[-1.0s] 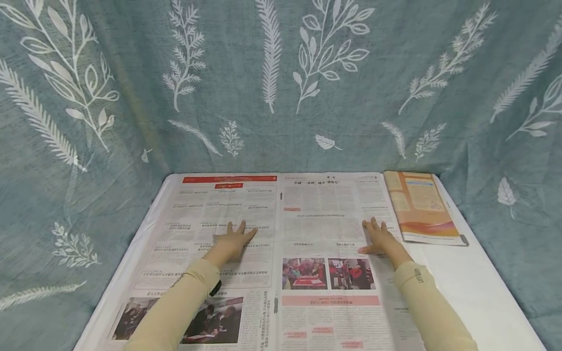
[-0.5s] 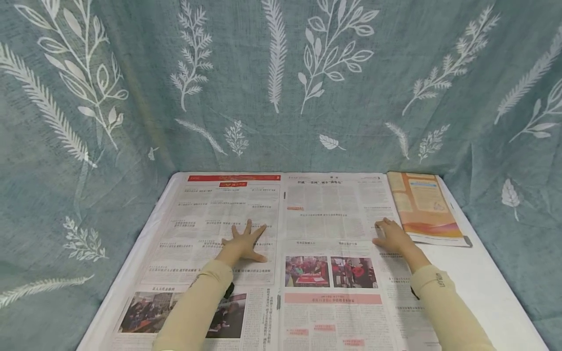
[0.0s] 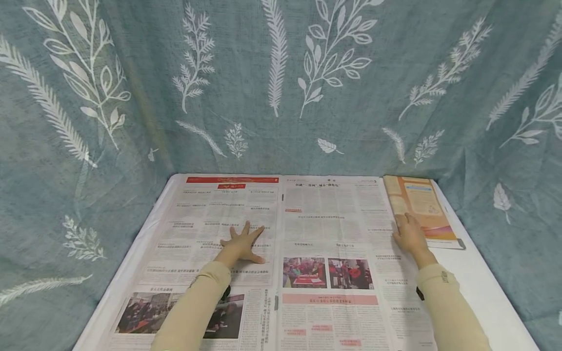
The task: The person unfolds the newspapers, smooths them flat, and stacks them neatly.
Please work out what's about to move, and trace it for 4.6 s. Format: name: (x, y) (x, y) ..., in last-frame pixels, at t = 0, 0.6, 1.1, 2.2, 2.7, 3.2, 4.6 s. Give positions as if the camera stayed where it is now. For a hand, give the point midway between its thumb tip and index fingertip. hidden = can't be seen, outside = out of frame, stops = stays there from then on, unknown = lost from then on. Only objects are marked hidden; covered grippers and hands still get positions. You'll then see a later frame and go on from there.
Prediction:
newspaper with orange back page and red masthead: (421, 211) (420, 210) (420, 212) (415, 211) (407, 209) (392, 207) (361, 207)
right hand: (383, 223) (385, 226) (387, 220) (388, 220) (384, 212) (368, 205) (333, 210)

